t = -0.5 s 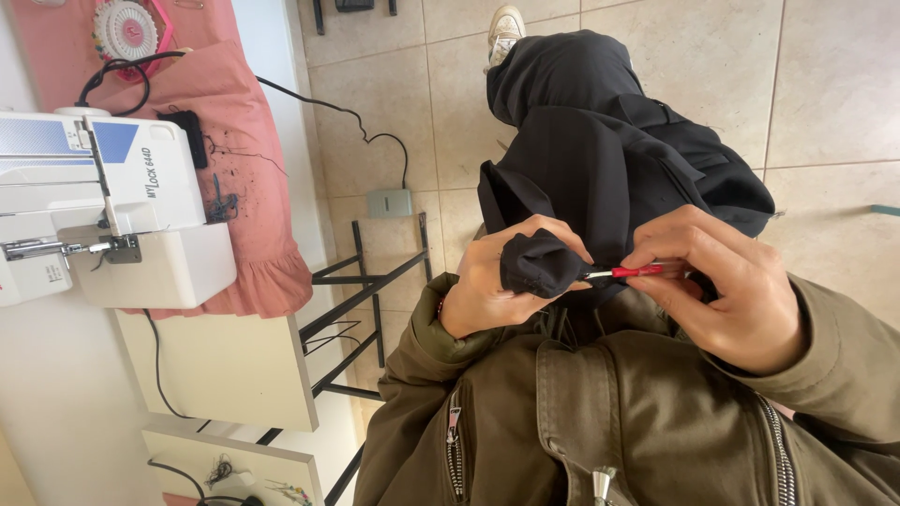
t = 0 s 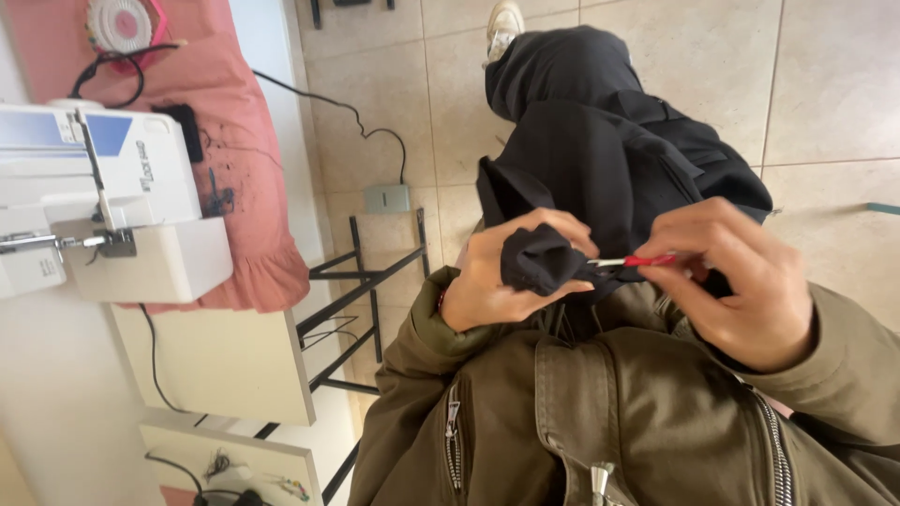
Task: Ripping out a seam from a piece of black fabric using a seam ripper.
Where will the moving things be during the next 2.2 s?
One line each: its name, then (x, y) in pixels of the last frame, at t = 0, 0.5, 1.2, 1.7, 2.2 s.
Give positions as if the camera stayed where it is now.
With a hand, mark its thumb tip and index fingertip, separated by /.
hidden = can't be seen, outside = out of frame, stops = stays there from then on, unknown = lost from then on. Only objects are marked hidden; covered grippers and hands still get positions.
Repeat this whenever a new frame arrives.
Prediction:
black fabric: (591, 190) (588, 174) (571, 173) stops
red seam ripper: (640, 260) (632, 223) (639, 218) (662, 208) (661, 237)
left hand: (588, 294)/(580, 247) (577, 275)/(559, 211) (583, 253)/(566, 220) (569, 252)/(568, 218) (574, 267)/(570, 237)
right hand: (653, 275)/(660, 253) (579, 260)/(578, 261) (571, 229)/(583, 222) (586, 224)/(598, 230) (579, 236)/(594, 232)

